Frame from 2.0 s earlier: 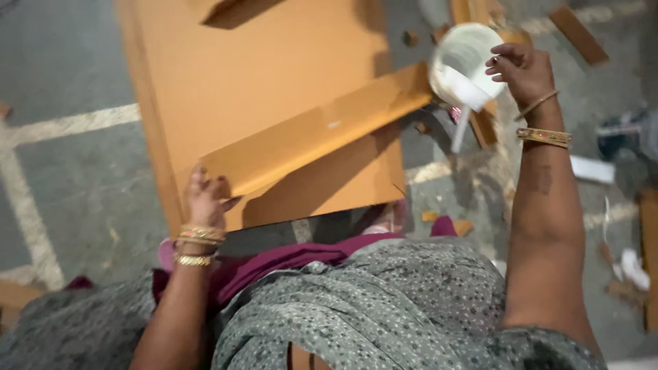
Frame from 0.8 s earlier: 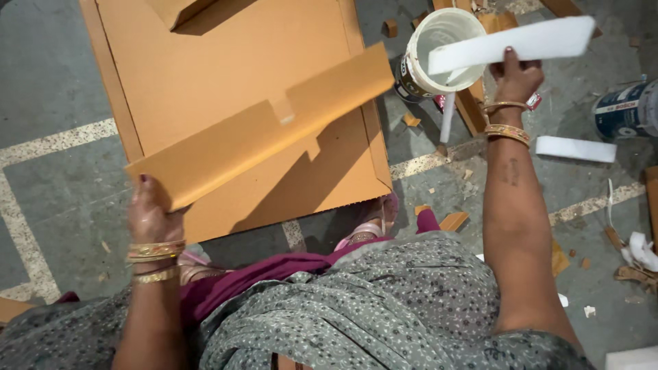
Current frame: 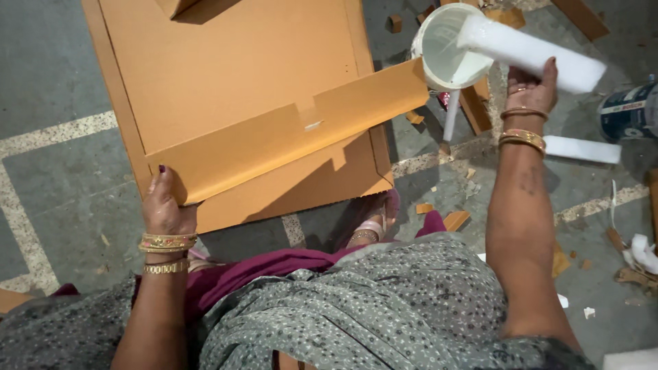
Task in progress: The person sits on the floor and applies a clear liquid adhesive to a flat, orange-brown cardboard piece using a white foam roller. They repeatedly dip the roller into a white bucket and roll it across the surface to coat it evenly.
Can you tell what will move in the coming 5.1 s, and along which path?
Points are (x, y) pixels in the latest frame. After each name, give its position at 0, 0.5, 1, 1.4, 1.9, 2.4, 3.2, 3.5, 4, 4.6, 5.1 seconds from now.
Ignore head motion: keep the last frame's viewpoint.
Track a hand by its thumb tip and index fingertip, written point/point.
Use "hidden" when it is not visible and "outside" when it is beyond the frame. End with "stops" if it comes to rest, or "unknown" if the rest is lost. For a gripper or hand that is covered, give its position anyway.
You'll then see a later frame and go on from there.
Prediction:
notched orange-brown cardboard angle strip: (298, 131) (291, 129) (284, 129) (284, 131) (286, 133) (289, 137) (292, 143) (296, 141) (297, 143) (299, 141) (303, 140)
long white foam applicator: (531, 53) (493, 57) (461, 50) (437, 70) (432, 86) (471, 63) (443, 60) (425, 63) (408, 77) (431, 111) (405, 87)
left hand: (161, 167)/(171, 154) (155, 166)/(165, 150) (157, 167)/(166, 154) (160, 169)/(167, 157) (167, 172)/(170, 160) (170, 176)/(169, 161) (181, 175)/(185, 169) (185, 175)/(190, 167) (185, 172)/(190, 164) (183, 172)/(189, 163) (189, 171)/(194, 164)
right hand: (555, 59)/(543, 59) (497, 61)/(501, 50) (424, 66)/(437, 51) (387, 93)/(401, 77) (391, 97)/(402, 86) (425, 77)/(435, 71) (385, 82)/(397, 74) (367, 90)/(378, 77) (361, 116)/(363, 100) (381, 125)/(380, 117) (356, 118)/(359, 100)

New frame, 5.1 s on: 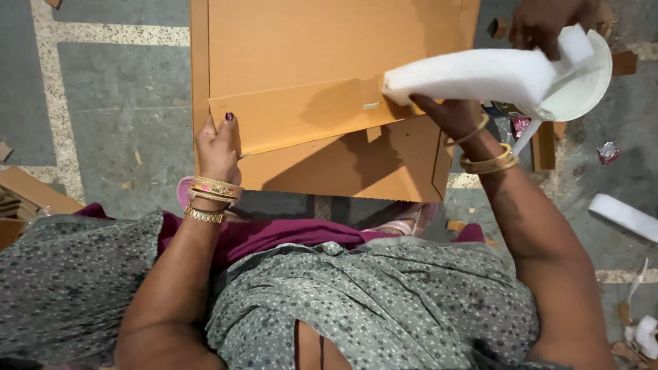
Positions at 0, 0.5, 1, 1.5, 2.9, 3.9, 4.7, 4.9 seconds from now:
long white foam applicator: (471, 76) (444, 64) (502, 45) (514, 48) (538, 78) (513, 113) (488, 131) (484, 134)
left hand: (230, 115)/(235, 110) (228, 120)/(230, 119) (226, 122)/(229, 128) (222, 123)/(226, 126) (214, 120)/(212, 108) (231, 127)/(235, 114) (225, 122)/(226, 109) (228, 122)/(230, 110)
right hand: (411, 98)/(418, 79) (412, 82)/(424, 70) (465, 65)/(485, 49) (477, 69)/(491, 64) (478, 85)/(493, 75) (444, 110)/(453, 101) (424, 128)/(426, 117) (422, 130)/(424, 116)

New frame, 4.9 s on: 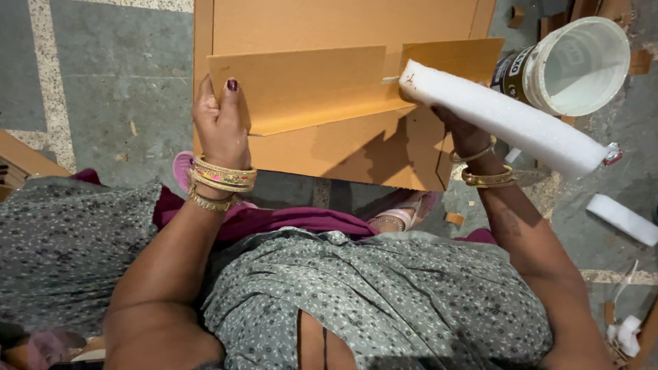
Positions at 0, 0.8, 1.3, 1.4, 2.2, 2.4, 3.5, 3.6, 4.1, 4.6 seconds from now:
notched orange-brown cardboard angle strip: (362, 84) (356, 82) (359, 87) (361, 90) (368, 90) (370, 86) (335, 79) (334, 80) (330, 80) (332, 75)
long white foam applicator: (502, 116) (403, 173) (492, 140) (504, 133) (462, 51) (480, 54) (574, 79) (556, 78) (559, 91) (533, 108)
left hand: (232, 81)/(234, 68) (218, 78)/(219, 63) (219, 79)/(222, 73) (222, 79)/(226, 74) (227, 78)/(230, 69) (229, 75)/(231, 68) (191, 65)/(195, 59) (192, 66)/(195, 62) (191, 72)/(195, 66) (186, 63)/(190, 57)
right hand: (436, 107)/(440, 92) (374, 127)/(365, 104) (436, 118)/(429, 108) (444, 109)/(437, 112) (437, 94)/(446, 76) (460, 94)/(474, 73) (515, 58)/(522, 51) (504, 51)/(512, 44) (506, 73)/(508, 66) (487, 83)/(486, 78)

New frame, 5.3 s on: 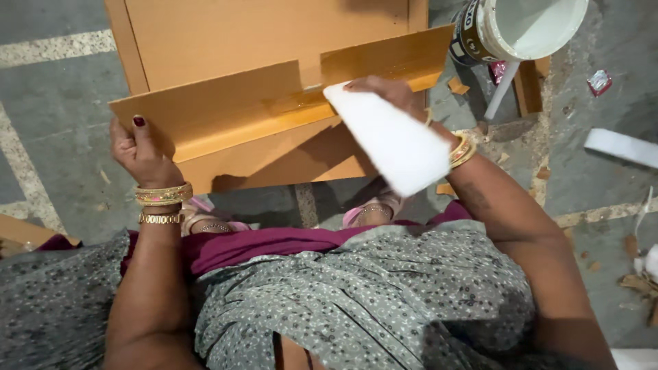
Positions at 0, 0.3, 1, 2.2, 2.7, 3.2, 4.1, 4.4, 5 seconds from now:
notched orange-brown cardboard angle strip: (292, 94) (288, 96) (291, 99) (295, 97) (295, 90) (298, 87) (300, 91) (293, 79) (302, 60)
long white foam applicator: (389, 139) (420, 126) (528, 29) (572, 27) (504, 17) (506, 10) (421, 95) (560, 14) outside
left hand: (136, 116)/(140, 110) (135, 123)/(138, 115) (129, 123)/(129, 115) (138, 117)/(148, 115) (151, 114)/(158, 109) (154, 112)/(159, 105) (144, 111)/(154, 108) (131, 111)/(140, 109) (144, 105)/(144, 95)
right hand: (352, 106)/(344, 86) (375, 104)/(371, 83) (481, 62)/(486, 53) (498, 34)/(532, 16) (447, 30)/(468, 12) (443, 29)/(463, 16) (368, 104)/(369, 83) (533, 10)/(527, 14) outside

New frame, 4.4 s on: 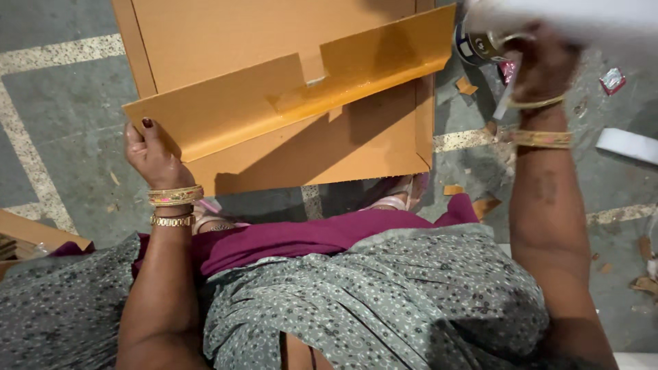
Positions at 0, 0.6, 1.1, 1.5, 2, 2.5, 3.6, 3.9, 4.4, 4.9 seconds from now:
notched orange-brown cardboard angle strip: (300, 87) (309, 69) (309, 73) (307, 76) (323, 80) (300, 96) (320, 95) (333, 97) (338, 108) (357, 94)
long white foam applicator: (565, 21) outside outside outside outside (407, 53) (304, 135) (348, 108) (347, 91) (305, 128)
left hand: (146, 121)/(154, 120) (158, 116)/(158, 106) (165, 116)/(172, 118) (161, 115)/(168, 109) (189, 117)/(197, 109) (205, 116)/(221, 105) (212, 114)/(240, 103) (232, 116)/(255, 109) (249, 111)/(277, 105) (262, 120)/(288, 115)
right hand: (538, 17)/(533, 21) outside outside outside outside (376, 72)/(379, 60) (280, 147)/(280, 138) (309, 125)/(314, 112) (311, 126)/(316, 119) (286, 150)/(284, 140)

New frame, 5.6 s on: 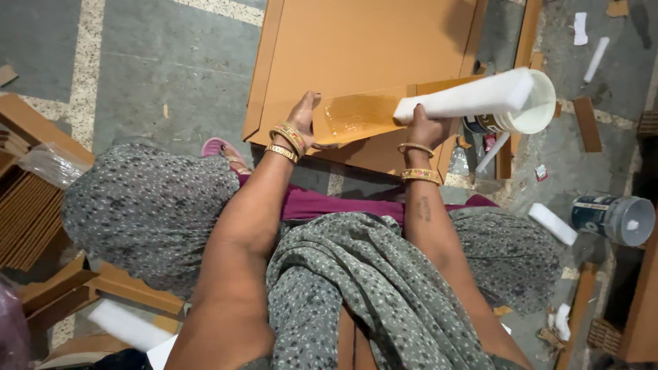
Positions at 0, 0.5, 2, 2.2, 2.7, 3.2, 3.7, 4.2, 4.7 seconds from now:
notched orange-brown cardboard angle strip: (399, 106) (393, 105) (393, 97) (393, 98) (391, 90) (395, 92) (402, 91) (405, 93) (396, 100)
long white foam applicator: (465, 98) (462, 62) (368, 68) (369, 73) (378, 112) (386, 127) (386, 143) (376, 152) (431, 100)
left hand: (315, 93)/(326, 99) (311, 94)/(322, 99) (279, 78)/(333, 84) (279, 73)/(330, 72) (271, 78)/(327, 79) (287, 78)/(337, 88) (310, 78)/(328, 81) (316, 82)/(327, 87) (319, 90)/(328, 96)
right hand: (419, 106)/(440, 104) (410, 83)/(427, 75) (327, 101)/(332, 93) (326, 104)/(331, 93) (332, 125)/(328, 111) (345, 139)/(334, 128) (349, 138)/(334, 128) (354, 142)/(336, 132) (393, 122)/(386, 110)

